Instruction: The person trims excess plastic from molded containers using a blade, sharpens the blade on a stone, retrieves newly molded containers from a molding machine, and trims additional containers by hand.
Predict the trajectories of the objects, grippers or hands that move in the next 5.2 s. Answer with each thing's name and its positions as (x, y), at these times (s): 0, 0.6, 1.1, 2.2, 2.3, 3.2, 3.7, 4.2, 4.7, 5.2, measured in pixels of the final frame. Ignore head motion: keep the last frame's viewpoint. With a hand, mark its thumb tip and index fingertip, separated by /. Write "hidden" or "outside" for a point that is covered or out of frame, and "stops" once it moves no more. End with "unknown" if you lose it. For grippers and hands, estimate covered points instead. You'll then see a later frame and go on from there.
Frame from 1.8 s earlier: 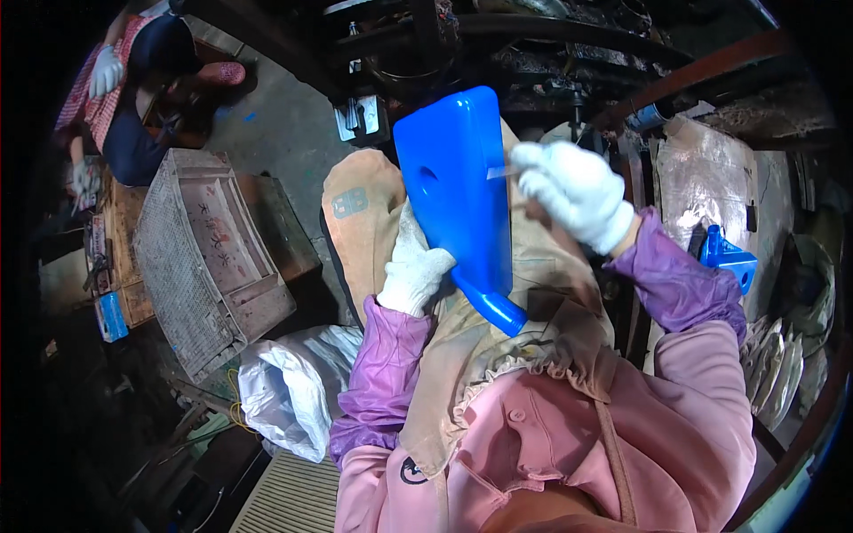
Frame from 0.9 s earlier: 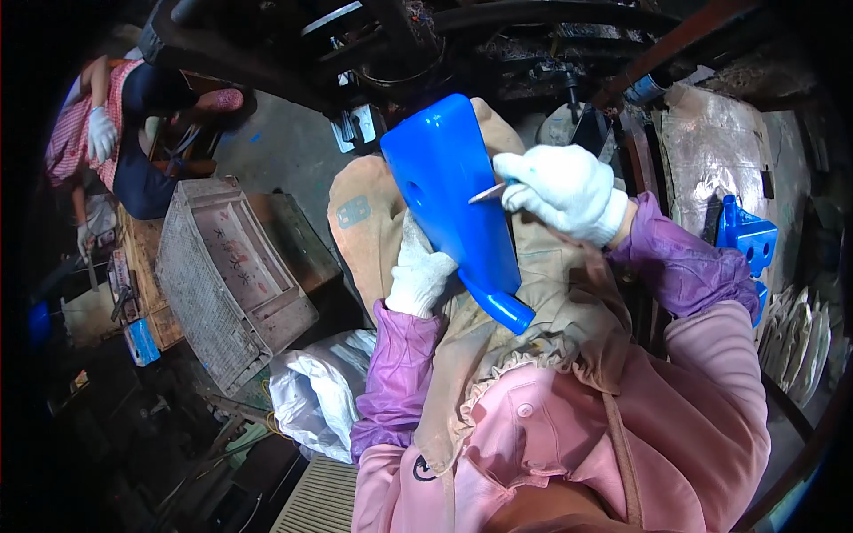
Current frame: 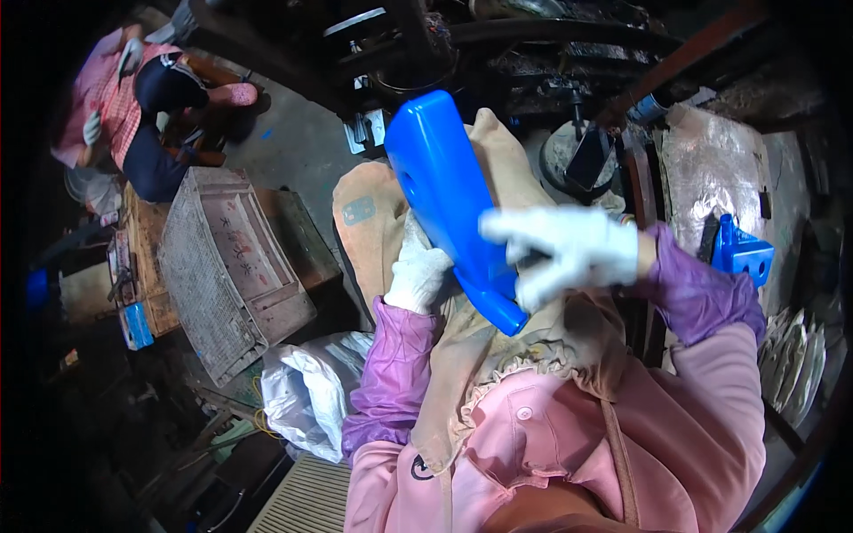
blue plastic container with spout: (446, 200) (460, 245) (355, 279) (438, 194) (437, 194) (444, 198) (439, 197) (437, 199) (435, 196) (409, 216)
small trimming knife: (437, 314) (392, 395) hidden (519, 167) (519, 167) (499, 162) (493, 160) (493, 129) (517, 166) (507, 122)
left hand: (464, 238)/(436, 198) (395, 269)/(403, 225) (396, 257)/(294, 195) (483, 228)/(418, 176) (485, 230)/(411, 170) (481, 239)/(430, 189) (478, 234)/(423, 190) (484, 238)/(410, 179) (486, 235)/(416, 177) (413, 153)/(373, 152)
right hand: (523, 281)/(484, 231) (413, 374)/(341, 365) (432, 190)/(461, 123) (503, 151)/(519, 147) (494, 153)/(514, 146) (497, 155)/(480, 134) (497, 153)/(476, 130) (490, 125)/(493, 117) (496, 141)/(497, 140) (515, 147)/(502, 126)

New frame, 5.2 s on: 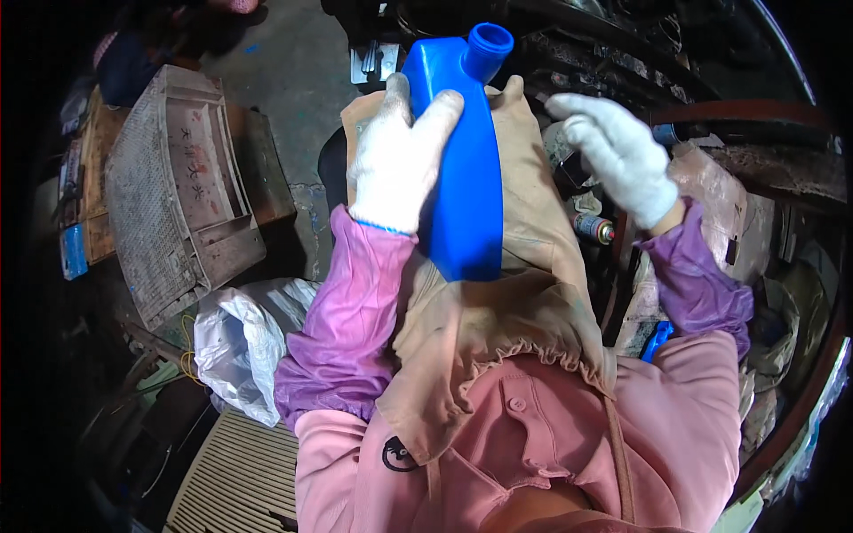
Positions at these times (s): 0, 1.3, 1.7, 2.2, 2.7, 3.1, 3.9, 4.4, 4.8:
blue plastic container with spout: (462, 167) (470, 174) (511, 163) (543, 176) (212, 205) (128, 223) (126, 193) stops
small trimming knife: (546, 100) (487, 232) (641, 200) hidden hidden hidden (647, 232) stops
blue molded container with flash: (657, 341) (657, 341) (657, 341) (657, 341) (657, 341) (657, 341) (678, 321) (708, 274) (708, 274)
left hand: (456, 97)/(394, 83) (429, 102)/(425, 77) (459, 150)/(443, 90) (503, 235)/(494, 171) (229, 265)/(233, 217) (145, 170)/(152, 156) (309, 41)/(290, 24) (316, 74)/(301, 51) (344, 86)/(332, 58)
right hand: (567, 129)/(556, 104) (515, 239)/(520, 218) (641, 221)/(640, 213) (651, 204)/(662, 194) (606, 179)/(606, 161) (636, 261)/(640, 248) (674, 326)/(677, 349) (685, 264)/(694, 268) (648, 254)/(652, 251)

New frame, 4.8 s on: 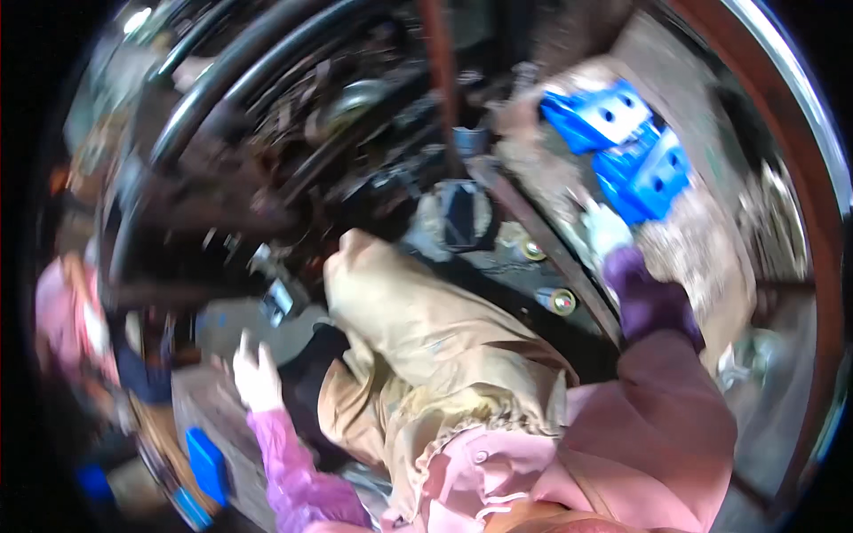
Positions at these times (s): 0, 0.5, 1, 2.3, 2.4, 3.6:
left hand: (262, 346)/(245, 333) (274, 297)/(269, 306) (288, 296)/(289, 302) (286, 298)/(280, 302) (286, 297)/(280, 302) (283, 289)/(283, 301)
right hand: (588, 218)/(591, 210) (438, 187)/(447, 173) (436, 185)/(441, 176) (319, 313)/(329, 305) (320, 314)/(330, 305) (315, 311)/(319, 309)

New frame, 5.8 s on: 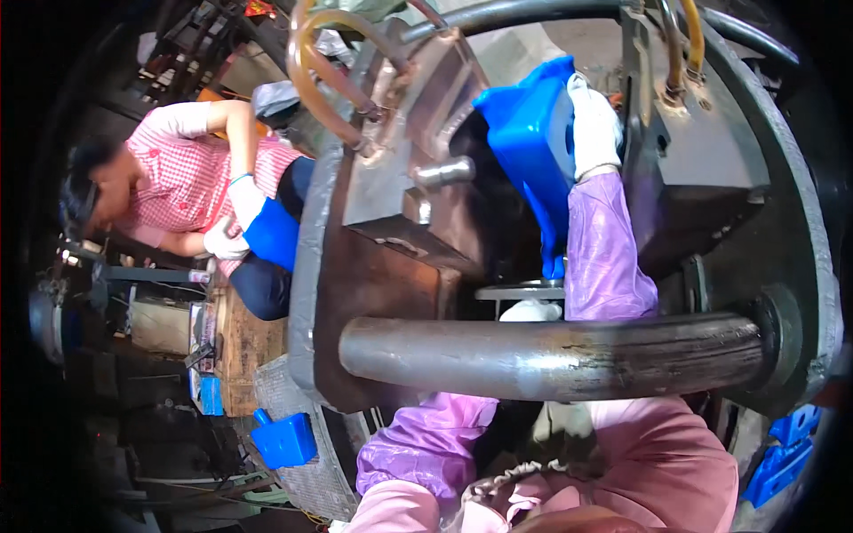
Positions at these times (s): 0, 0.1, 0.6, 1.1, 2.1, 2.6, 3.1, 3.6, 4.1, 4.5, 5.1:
blue molded container with flash: (533, 149) (520, 144) (543, 174) (514, 112) (557, 513) outside outside outside stops
soft blue plastic tube: hidden hidden hidden hidden hidden hidden hidden (528, 347) (518, 325) (477, 312) (452, 498)
left hand: (507, 357)/(506, 352) (522, 388)/(524, 378) (525, 133)/(483, 116) (458, 79)/(433, 73) (405, 435)/(413, 405) (674, 452)/(695, 409) (475, 384)/(461, 361) (517, 286)/(506, 277) (539, 276)/(517, 272) (491, 399)/(483, 381) (489, 354)/(484, 358)
right hand: (559, 92)/(554, 89) (572, 147)/(578, 131) (560, 236)/(556, 226) (555, 215)/(561, 204) outside/(634, 532) outside (746, 528)/(753, 531) (548, 290)/(548, 278) (540, 266)/(548, 266) (485, 275)/(505, 261) (664, 392)/(673, 378)

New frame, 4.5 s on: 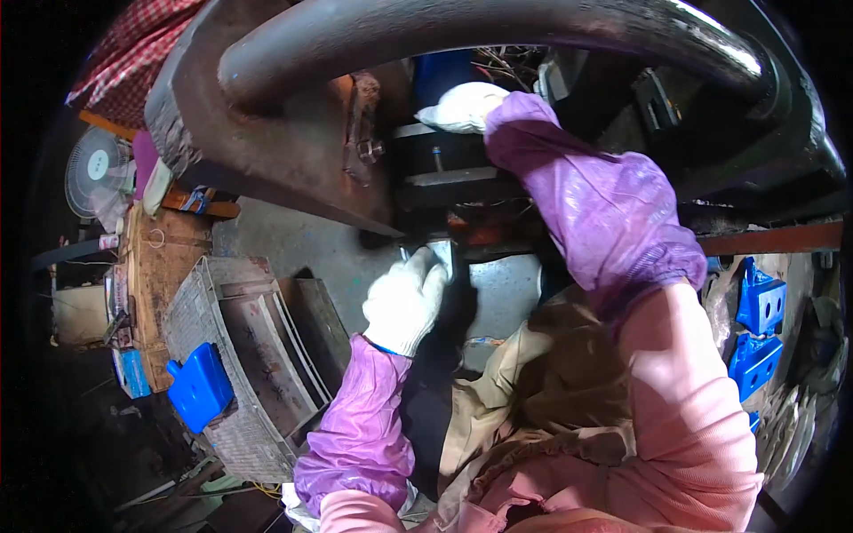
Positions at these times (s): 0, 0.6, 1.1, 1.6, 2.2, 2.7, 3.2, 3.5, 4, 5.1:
soft blue plastic tube: (443, 73) (625, 59) (625, 59) (625, 59) (625, 59) (625, 59) (625, 59) (625, 59) hidden hidden
left hand: (445, 270)/(429, 254) (429, 233)/(421, 244) (435, 229)/(403, 236) (443, 231)/(421, 242) (447, 233)/(424, 243) (448, 233)/(434, 242) (447, 234)/(436, 241) (455, 238)/(438, 236) (484, 251)/(456, 235) unknown
right hand: (424, 116)/(444, 112) (644, 254)/(647, 243) (632, 259)/(646, 251) (629, 261)/(650, 249) (629, 264)/(650, 250) (629, 264)/(651, 248) (629, 267)/(651, 247) (629, 267)/(648, 251) (648, 332)/(654, 322) (709, 330)/(706, 331)

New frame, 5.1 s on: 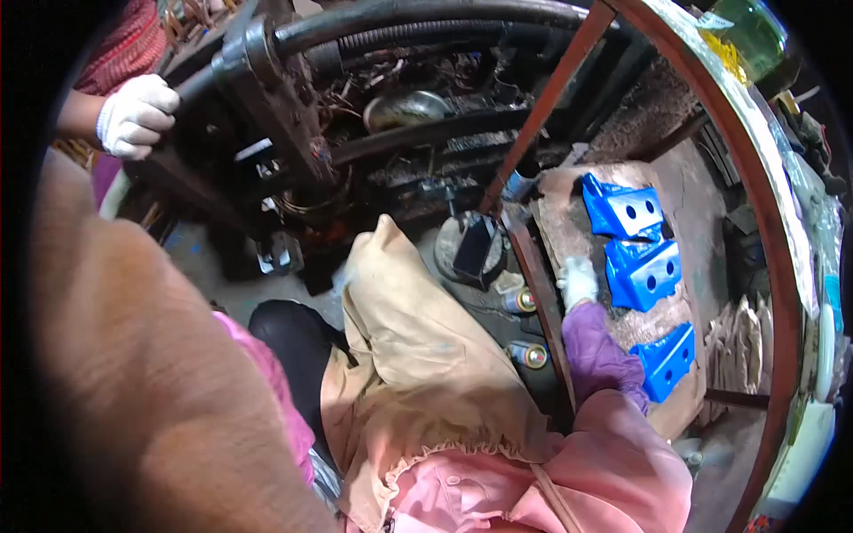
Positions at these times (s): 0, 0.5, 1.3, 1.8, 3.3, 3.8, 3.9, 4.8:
small trimming knife: hidden hidden hidden hidden (419, 365) (409, 341) (401, 334) hidden
blue molded container with flash: (642, 273) (642, 273) (492, 244) (334, 319) (413, 290) (425, 287) stops
left hand: (277, 340)/(173, 194) (392, 213)/(397, 170) (385, 202)/(382, 169) (291, 226)/(309, 232) (302, 205)/(316, 220) (305, 206)/(322, 221) (305, 206)/(323, 220) (306, 226)/(313, 228)
right hand: (567, 260)/(565, 263) (593, 224)/(573, 219) (551, 344)/(540, 305) (490, 328)/(478, 319) (424, 377)/(415, 348) (416, 356)/(408, 328) (408, 348)/(401, 321) (388, 311)/(386, 293)

